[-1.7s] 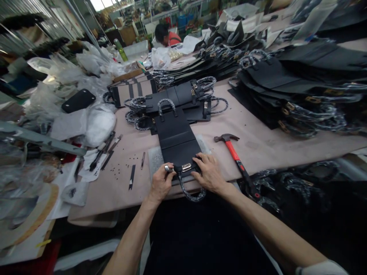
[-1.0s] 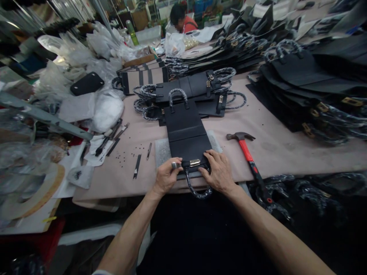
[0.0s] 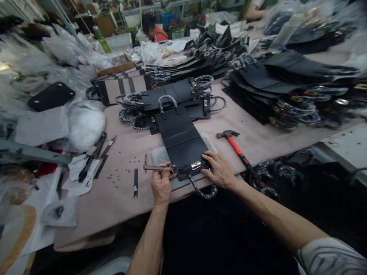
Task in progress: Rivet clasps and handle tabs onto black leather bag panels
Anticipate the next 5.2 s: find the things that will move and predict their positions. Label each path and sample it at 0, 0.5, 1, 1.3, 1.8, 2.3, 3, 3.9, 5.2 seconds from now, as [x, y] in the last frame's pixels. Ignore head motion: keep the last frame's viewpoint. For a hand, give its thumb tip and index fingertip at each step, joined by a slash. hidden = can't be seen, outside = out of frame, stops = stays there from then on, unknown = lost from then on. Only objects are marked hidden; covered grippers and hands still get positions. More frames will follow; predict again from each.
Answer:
red and black claw hammer: [241, 156] [241, 156] [241, 156] [241, 156] [241, 156] [241, 156] [241, 156] [240, 154] [255, 158]
silver two-prong punch: [158, 167] [198, 155] [210, 149] [211, 148] [216, 149] [217, 152] [220, 152] [221, 148] [214, 153]
left hand: [168, 167]/[167, 166] [200, 157]/[198, 155] [206, 155]/[204, 154] [206, 156]/[205, 154] [210, 158]/[209, 155] [209, 160]/[210, 157] [210, 160]/[213, 157] [211, 158]/[214, 156] [209, 160]/[212, 160]
right hand: [201, 169]/[201, 156] [220, 173]/[214, 166] [217, 172]/[210, 164] [218, 171]/[210, 164] [222, 173]/[211, 166] [221, 173]/[212, 166] [221, 172]/[212, 165] [238, 155]/[237, 149] [263, 159]/[274, 165]

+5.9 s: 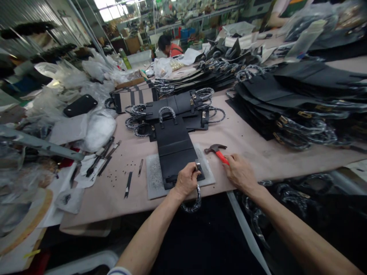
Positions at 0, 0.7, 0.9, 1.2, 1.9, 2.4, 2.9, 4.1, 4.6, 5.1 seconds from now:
silver two-prong punch: [197, 167] [144, 153] [121, 160] [113, 172] [112, 177] stops
dark flat forked punch: [128, 184] [128, 184] [128, 184] [128, 184] [128, 184] [128, 184] [128, 184] [125, 182] [156, 168] [170, 177]
left hand: [197, 171]/[200, 169] [155, 155]/[155, 160] [128, 166]/[127, 174] [115, 178]/[111, 181] [175, 180]/[174, 180] [163, 184]/[173, 184] [168, 189]/[176, 184] [129, 182]/[127, 186] [164, 173]/[161, 169] [175, 178]/[175, 175]
right hand: [222, 164]/[221, 161] [200, 175]/[196, 168] [199, 176]/[195, 169] [199, 176]/[195, 170] [190, 175]/[190, 177] [202, 175]/[195, 181] [202, 179]/[193, 179] [186, 178]/[184, 177] [189, 184]/[182, 182] [190, 184]/[183, 181]

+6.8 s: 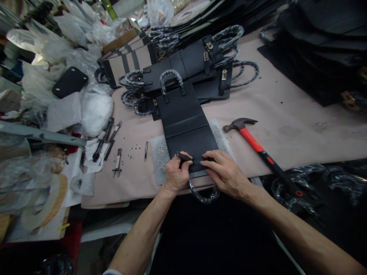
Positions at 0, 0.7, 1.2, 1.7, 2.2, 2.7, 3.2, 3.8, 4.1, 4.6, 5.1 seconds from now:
red and black claw hammer: [260, 150] [256, 155] [284, 162] [328, 170] [258, 153] stops
dark flat forked punch: [184, 157] [188, 158] [189, 156] [188, 158] [188, 161] [190, 160] [190, 164] [184, 162] [184, 162] [181, 159] [182, 164]
right hand: [210, 168]/[201, 164] [251, 159]/[253, 156] [254, 167]/[261, 174] [261, 186]/[267, 193] [250, 152]/[257, 161] [207, 166]/[204, 161] [207, 166]/[201, 165] stops

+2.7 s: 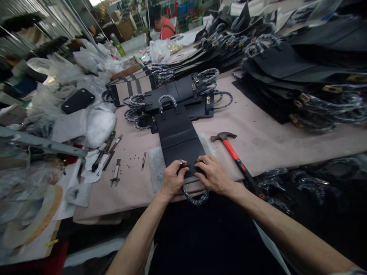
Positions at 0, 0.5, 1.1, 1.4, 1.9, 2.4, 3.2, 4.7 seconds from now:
dark flat forked punch: [183, 165] [183, 169] [179, 169] [179, 170] [177, 168] [177, 171] [180, 172] [187, 164]

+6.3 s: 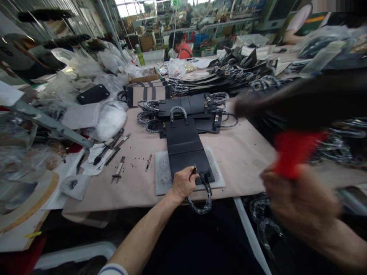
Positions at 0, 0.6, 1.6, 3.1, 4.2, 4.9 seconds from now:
dark flat forked punch: [194, 170] [193, 170] [176, 160] hidden [139, 169] [139, 169]
thin metal hole punch: [149, 162] [149, 162] [149, 162] [153, 153] [187, 169] [190, 169]
left hand: [195, 174]/[198, 173] [195, 174]/[197, 173] [183, 161]/[182, 162] [159, 157]/[157, 155] [191, 167]/[189, 168] [192, 170]/[194, 171]

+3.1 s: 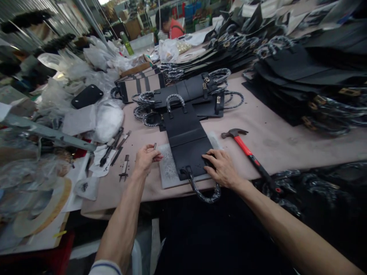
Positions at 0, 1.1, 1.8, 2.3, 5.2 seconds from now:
thin metal hole punch: [154, 148] [191, 159] [194, 160] [196, 162] [198, 161]
left hand: [160, 151]/[158, 150] [194, 157]/[193, 158] [196, 160]/[198, 161] [198, 163]/[201, 163] [201, 165]/[203, 164]
right hand: [206, 166]/[203, 157] [206, 166]/[203, 156] [207, 166]/[205, 156] [248, 163]/[250, 158] unknown

